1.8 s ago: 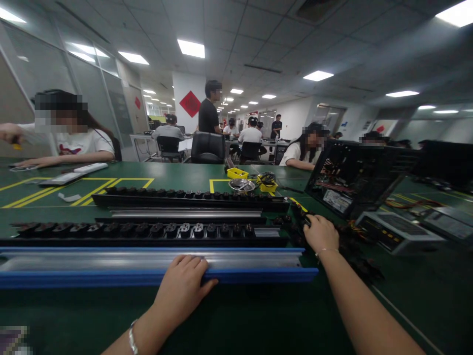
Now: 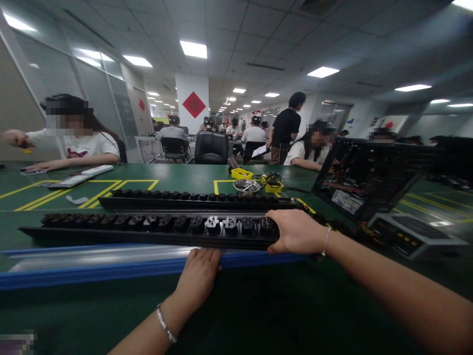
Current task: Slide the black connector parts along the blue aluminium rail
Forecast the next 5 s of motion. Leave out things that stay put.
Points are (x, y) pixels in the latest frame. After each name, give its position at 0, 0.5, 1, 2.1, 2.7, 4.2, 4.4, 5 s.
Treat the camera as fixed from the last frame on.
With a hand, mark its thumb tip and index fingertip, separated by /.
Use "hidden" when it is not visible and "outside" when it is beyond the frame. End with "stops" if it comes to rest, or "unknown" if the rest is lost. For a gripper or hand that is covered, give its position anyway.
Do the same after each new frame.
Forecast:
black rail with socket modules: (163, 229) (166, 264) (167, 259) (139, 275) (148, 273) (155, 276) (157, 273) (160, 273)
blue aluminium rail: (159, 263) (168, 240) (175, 233) (165, 233) stops
left hand: (215, 265)/(222, 258) (214, 257)/(221, 241) (213, 247)/(219, 237) (221, 304)/(232, 269) (223, 349)/(242, 297) (233, 296)/(235, 259) (234, 287)/(234, 257) (235, 285)/(233, 257)
right hand: (270, 252)/(268, 227) (292, 293)/(282, 260) (287, 304)/(278, 268) (283, 309)/(272, 272) (281, 300)/(272, 267) (275, 304)/(265, 267) (270, 293)/(263, 255) (266, 268)/(264, 261)

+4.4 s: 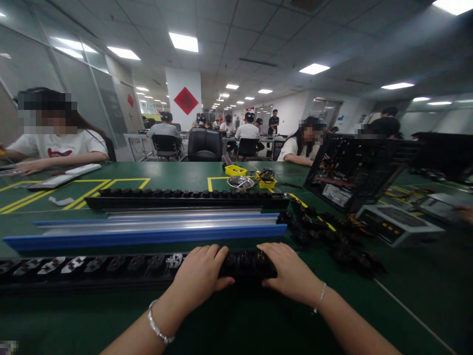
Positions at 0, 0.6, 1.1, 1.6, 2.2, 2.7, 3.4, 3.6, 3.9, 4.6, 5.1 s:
black rail with socket modules: (148, 271) (151, 271) (152, 266) (160, 266) (163, 265) (162, 265) (165, 262) (164, 262) stops
black socket module: hidden hidden hidden (263, 252) (263, 252) (269, 251) (263, 249) (265, 248) (269, 248) (275, 247) (280, 247)
left hand: (228, 280)/(228, 252) (229, 279)/(227, 252) (230, 270)/(227, 246) (228, 271)/(226, 247) (236, 273)/(245, 252) (234, 272)/(241, 251) (230, 265)/(239, 247) stops
right hand: (263, 284)/(256, 249) (259, 261)/(257, 254) (259, 251)/(259, 247) (312, 245)/(305, 235) (307, 232)/(297, 223) (264, 249)/(263, 238) (259, 249)/(259, 240) (261, 248)/(261, 240) (264, 249)/(264, 239) (271, 247)/(269, 240) (276, 247)/(274, 239)

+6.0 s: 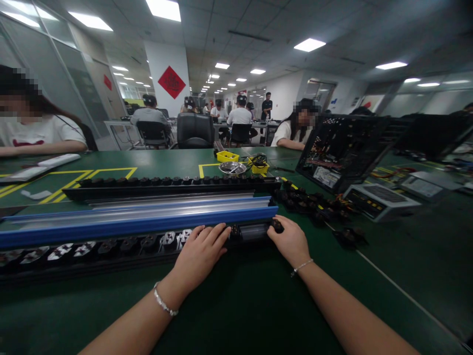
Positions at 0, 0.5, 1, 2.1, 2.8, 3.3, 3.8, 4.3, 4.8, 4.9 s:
black socket module: (277, 226) (279, 224) (283, 224) (288, 223) (294, 222) (305, 217) (286, 209) (285, 206) hidden hidden
left hand: (223, 247)/(231, 229) (224, 246)/(233, 228) (224, 246)/(232, 228) (224, 246)/(233, 228) (225, 245)/(233, 228) (225, 246)/(233, 228) (225, 246)/(233, 228) (226, 244)/(225, 222) (223, 241)/(219, 226) (222, 241)/(219, 226)
right hand: (273, 226)/(272, 220) (275, 225)/(273, 219) (279, 225)/(277, 218) (282, 224)/(283, 216) (289, 223)/(288, 216) (297, 219)/(300, 213) (279, 210)/(282, 207) (292, 201)/(291, 198) (234, 233)/(236, 222) (234, 232)/(235, 223)

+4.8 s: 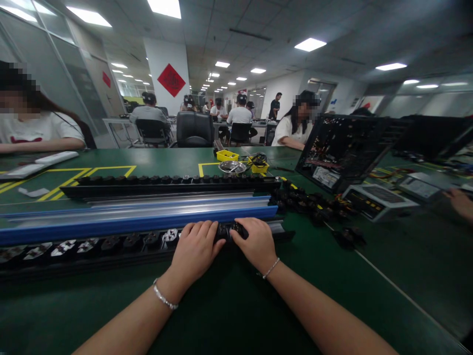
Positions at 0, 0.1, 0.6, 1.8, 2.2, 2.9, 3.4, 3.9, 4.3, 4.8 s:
black socket module: (239, 230) (239, 229) (242, 229) (247, 227) (249, 228) (251, 228) (253, 226) (255, 226) (257, 226) (262, 226)
right hand: (233, 231)/(235, 221) (234, 231)/(235, 222) (237, 230)/(238, 221) (243, 229)/(245, 224) (245, 229)/(246, 223) (247, 228)/(248, 224) (249, 228)/(250, 223) (252, 227)/(252, 224) (254, 227)/(254, 223) (259, 226)/(259, 220)

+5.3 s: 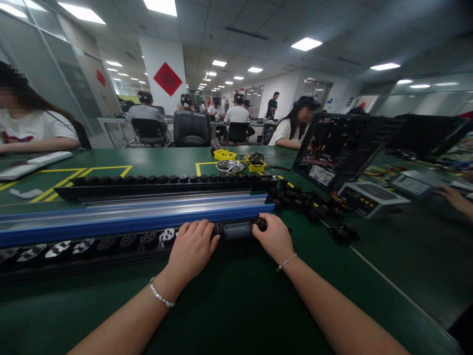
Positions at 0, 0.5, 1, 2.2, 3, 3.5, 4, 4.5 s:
black socket module: (262, 224) (266, 223) (270, 222) (274, 220) (278, 220) (280, 219) stops
right hand: (257, 224)/(258, 217) (262, 223)/(262, 217) (266, 223)/(266, 218) (270, 223)/(270, 217) (274, 222)/(275, 214) (275, 221)/(277, 213) stops

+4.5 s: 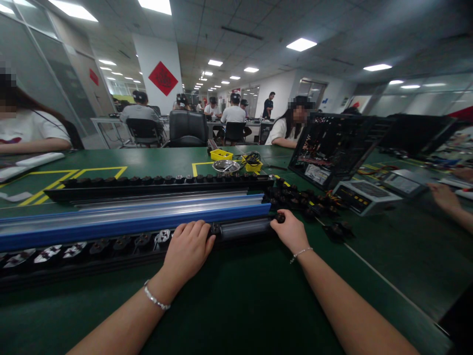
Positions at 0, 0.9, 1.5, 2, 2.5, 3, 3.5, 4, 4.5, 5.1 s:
black socket module: (280, 217) (295, 214) (305, 214) (308, 212) (298, 209) hidden hidden hidden hidden hidden
black socket module: (215, 230) (215, 230) (215, 230) (215, 230) (215, 230) (218, 231) (219, 230) (222, 229) (224, 229) (229, 228)
right hand: (275, 220)/(277, 212) (289, 216)/(292, 211) (300, 217)/(302, 211) (303, 214)/(307, 210) (294, 209)/(295, 202) (214, 239)/(217, 224) (215, 234)/(216, 226) (220, 232)/(221, 225) (222, 231)/(223, 224) (227, 230)/(227, 222)

